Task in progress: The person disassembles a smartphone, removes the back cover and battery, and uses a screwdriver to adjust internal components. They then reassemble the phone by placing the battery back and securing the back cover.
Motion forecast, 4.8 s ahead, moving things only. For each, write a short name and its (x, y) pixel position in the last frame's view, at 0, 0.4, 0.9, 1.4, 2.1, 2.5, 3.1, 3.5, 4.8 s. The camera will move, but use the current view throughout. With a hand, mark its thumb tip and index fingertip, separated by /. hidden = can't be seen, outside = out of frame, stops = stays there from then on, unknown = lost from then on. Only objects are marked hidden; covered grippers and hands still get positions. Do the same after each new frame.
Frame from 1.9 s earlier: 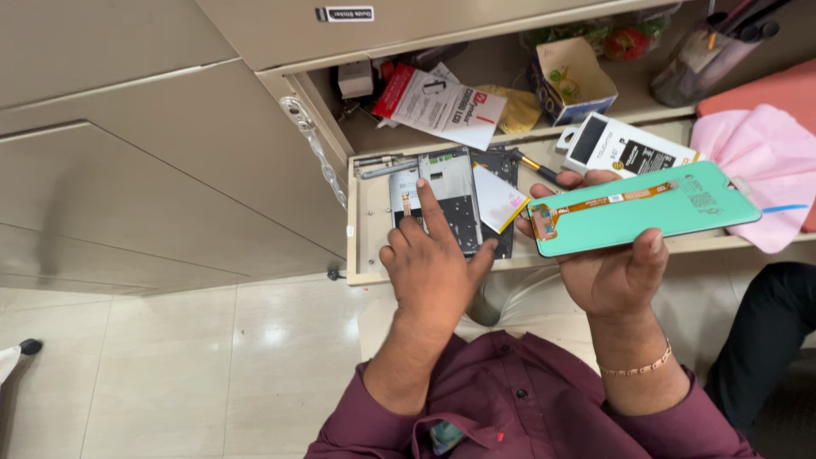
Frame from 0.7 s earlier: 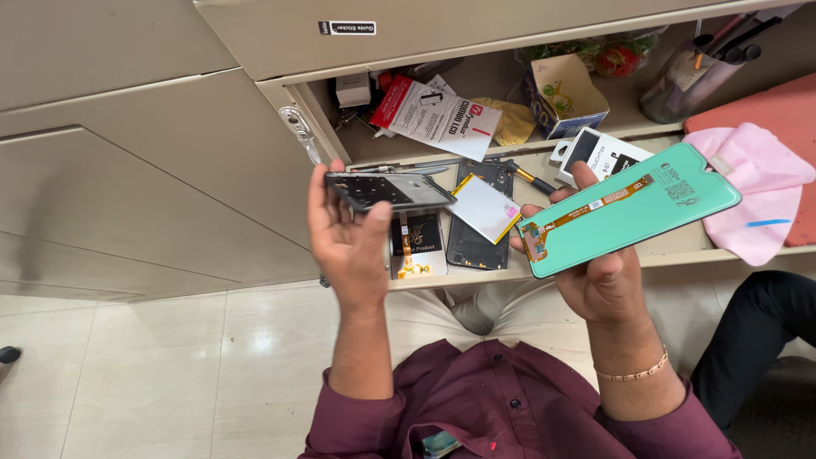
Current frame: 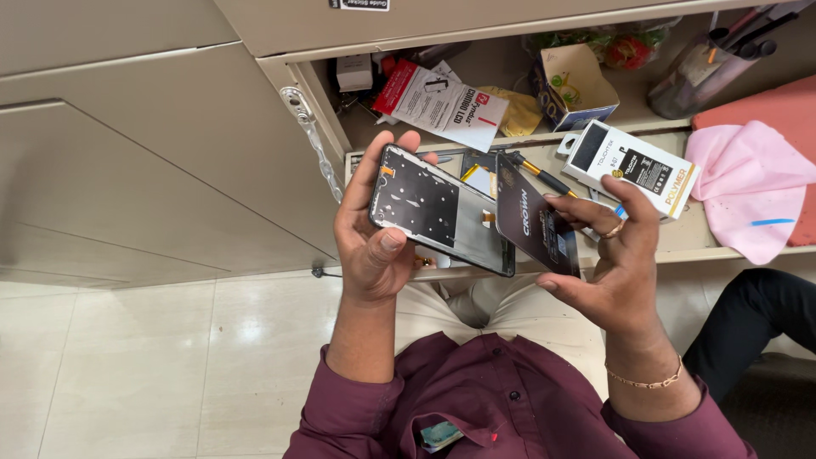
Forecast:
smartphone chassis with circuit board: (440, 212) (454, 212) (466, 222) (467, 239) (502, 266) (506, 267) (473, 237) (456, 220) (546, 182)
replacement screen with green backing: (535, 219) (529, 217) (512, 224) (511, 229) (527, 274) (528, 276) (481, 231) (462, 207) (538, 178)
left hand: (399, 235)/(389, 138) (425, 237)/(405, 136) (487, 269)/(458, 155) (496, 279)/(465, 161) (515, 328)/(506, 209) (513, 341)/(511, 203) (441, 235)/(452, 152) (399, 169)/(423, 140) (498, 240)/(546, 159)
right hand: (536, 287)/(610, 185) (541, 290)/(605, 183) (532, 297)/(559, 190) (527, 303)/(530, 226) (520, 321)/(517, 252) (528, 328)/(520, 256) (518, 321)/(489, 250) (522, 246)/(504, 229) (530, 249)/(567, 199)

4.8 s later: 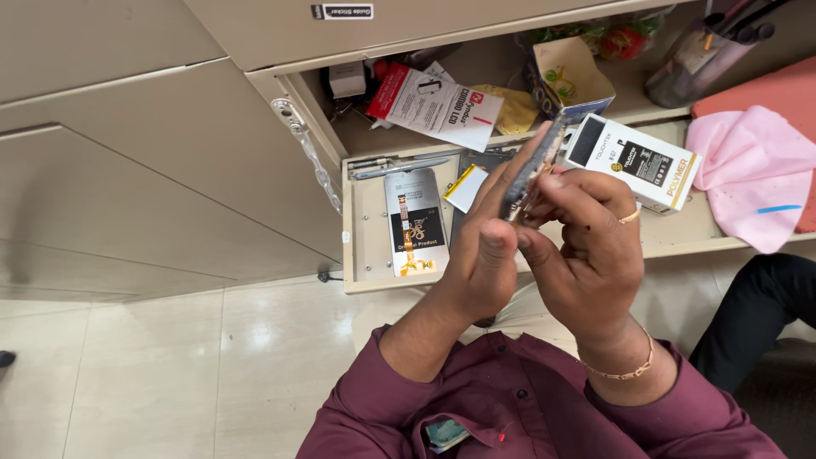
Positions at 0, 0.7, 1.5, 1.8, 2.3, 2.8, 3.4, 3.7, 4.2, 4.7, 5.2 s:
smartphone chassis with circuit board: (532, 176) (520, 204) (522, 196) (523, 200) (559, 205) (553, 209) (530, 198) (516, 184) (501, 183) (499, 180) (505, 178)
left hand: (485, 234)/(532, 153) (464, 218)/(537, 165) (478, 221)/(538, 171) (474, 222)/(542, 175) (504, 248)/(563, 175) (496, 234)/(563, 201) (481, 223)/(545, 171) (470, 209)/(537, 174) (448, 203)/(521, 161) (452, 207)/(524, 161) (456, 204)/(526, 164)
right hand: (520, 243)/(554, 191) (557, 192)/(570, 179) (546, 191)/(546, 194) (540, 191)/(548, 195) (588, 202)/(613, 184) (575, 209)/(587, 193) (533, 240)/(578, 191) (508, 236)/(540, 201) (496, 227)/(523, 210) (490, 226)/(511, 193) (489, 229)/(508, 200)

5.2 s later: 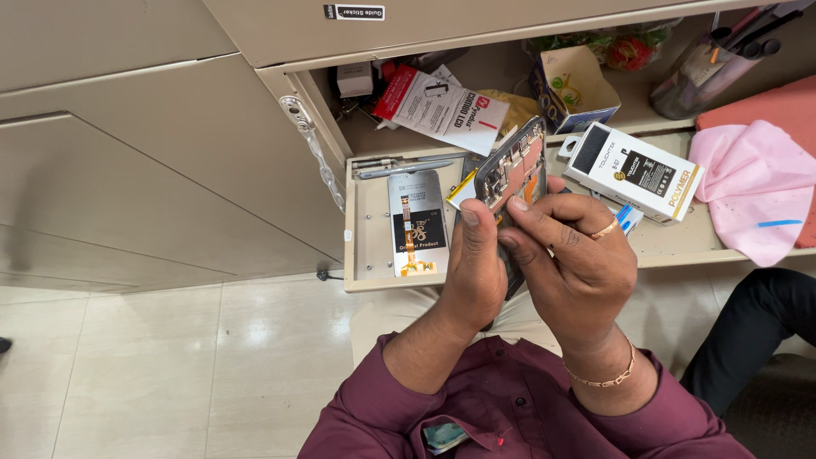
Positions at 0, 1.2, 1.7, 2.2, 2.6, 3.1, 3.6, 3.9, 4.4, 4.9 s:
smartphone chassis with circuit board: (513, 181) (517, 211) (545, 225) (555, 222) (549, 234) (511, 229) (399, 203) (405, 206) (410, 207) (426, 203)
white and yellow phone battery: (463, 190) (463, 190) (463, 190) (463, 190) (463, 190) (463, 190) (463, 190) (474, 199) (496, 189) (539, 185)
left hand: (464, 206)/(534, 168) (449, 170)/(544, 151) (482, 181)/(550, 170) (528, 247)/(535, 183) (527, 239)/(534, 203) (502, 226)/(510, 210) (385, 195)/(385, 172) (392, 200)/(392, 176) (397, 201)/(398, 178) (413, 197)/(417, 177)
right hand: (495, 232)/(515, 204) (495, 292)/(566, 147) (519, 248)/(601, 110) (527, 217)/(593, 139) (527, 223)/(558, 145) (533, 215)/(531, 159) (504, 217)/(512, 177) (485, 231)/(498, 171) (512, 206)/(523, 169) (570, 165)/(533, 152)

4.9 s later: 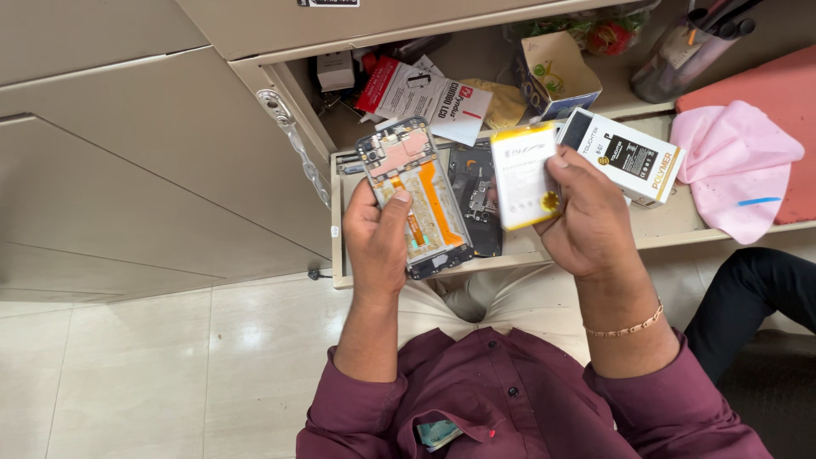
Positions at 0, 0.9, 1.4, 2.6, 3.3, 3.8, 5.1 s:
smartphone chassis with circuit board: (416, 199) (477, 190) (479, 195) (535, 220) (541, 222) (549, 233) (525, 219)
white and yellow phone battery: (527, 175) (476, 223) (461, 225) (500, 250) hidden (511, 270) (496, 243)
left hand: (402, 193)/(405, 172) (443, 190)/(469, 174) (474, 202)/(476, 173) (514, 254)/(504, 222) (518, 258)/(508, 222) (522, 267)/(517, 232) (453, 209)/(497, 198)
right hand: (558, 156)/(522, 143) (509, 216)/(520, 183) (498, 222)/(514, 202) (546, 226)/(585, 167) (552, 241)/(577, 183) (559, 243)/(580, 188) (553, 192)/(573, 144)

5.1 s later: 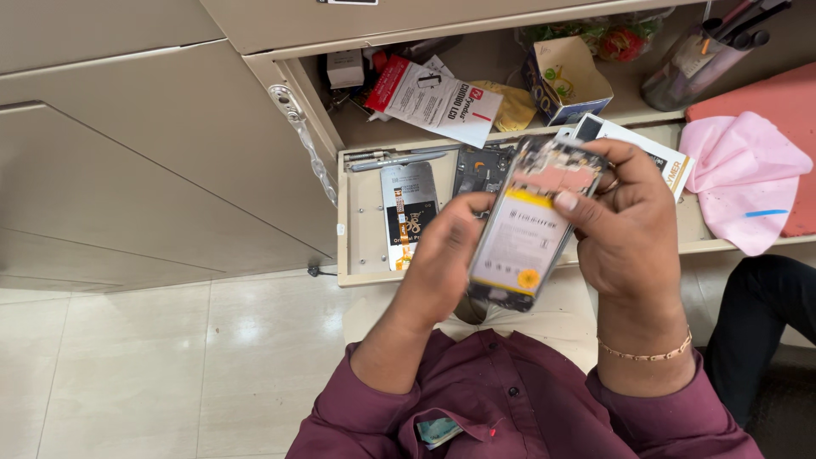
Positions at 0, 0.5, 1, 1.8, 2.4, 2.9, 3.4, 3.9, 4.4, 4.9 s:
smartphone chassis with circuit board: (533, 223) (549, 214) (512, 197) (509, 202) (536, 244) (492, 216) (478, 208) (478, 200) (493, 216) (481, 197)
white and yellow phone battery: (522, 242) (536, 230) (504, 195) (501, 201) (531, 257) (493, 231) (481, 221) (481, 217) (494, 231) (483, 213)
black permanent marker: hidden hidden hidden hidden hidden hidden (810, 38) (546, 166) (568, 161) (587, 149)
left hand: (462, 211)/(505, 201) (448, 199)/(516, 205) (491, 225)/(473, 182) (490, 229)/(473, 187) (512, 239)/(528, 231) (486, 218)/(497, 199) (470, 211)/(480, 193) (467, 205)/(477, 182) (480, 220)/(495, 205) (470, 198)/(486, 179)
right hand: (562, 196)/(583, 150) (587, 185)/(610, 150) (548, 228)/(564, 185) (546, 234)/(558, 190) (567, 201)/(588, 145) (782, 0)/outside outside (592, 174)/(578, 168) (543, 223)/(522, 186) (573, 176)/(561, 170)

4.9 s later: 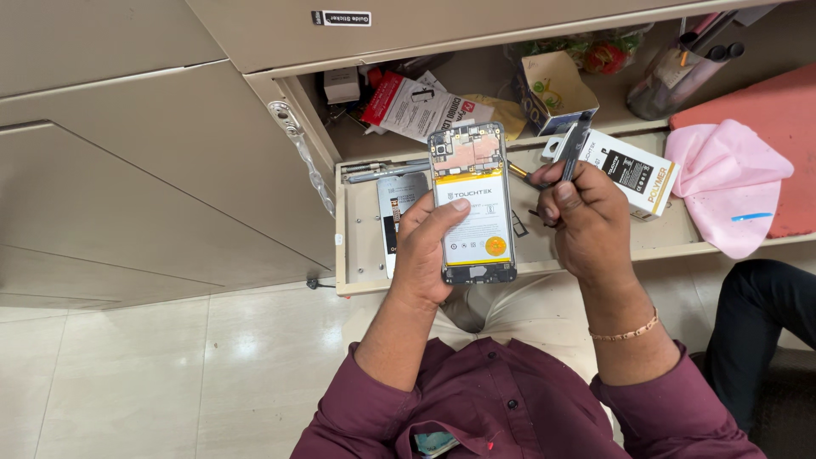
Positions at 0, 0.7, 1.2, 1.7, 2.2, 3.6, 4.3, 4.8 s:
smartphone chassis with circuit board: (472, 204) (457, 189) (475, 190) (475, 194) stops
white and yellow phone battery: (474, 219) (466, 206) (489, 210) (487, 213) stops
black permanent marker: (573, 156) (665, 222) (583, 336) (586, 323) (584, 320) (590, 314) (591, 312) (598, 307)
left hand: (461, 205)/(476, 186) (446, 193)/(480, 146) (475, 209)/(509, 169) (474, 213)/(504, 170) (477, 216)/(505, 164) (480, 218)/(507, 167) stops
right hand: (560, 181)/(549, 176) (627, 207)/(623, 211) (517, 292)/(532, 284) (514, 286)/(527, 279) (513, 285)/(525, 278) (518, 279)/(530, 272) (521, 279)/(533, 272) (527, 275)/(538, 268)

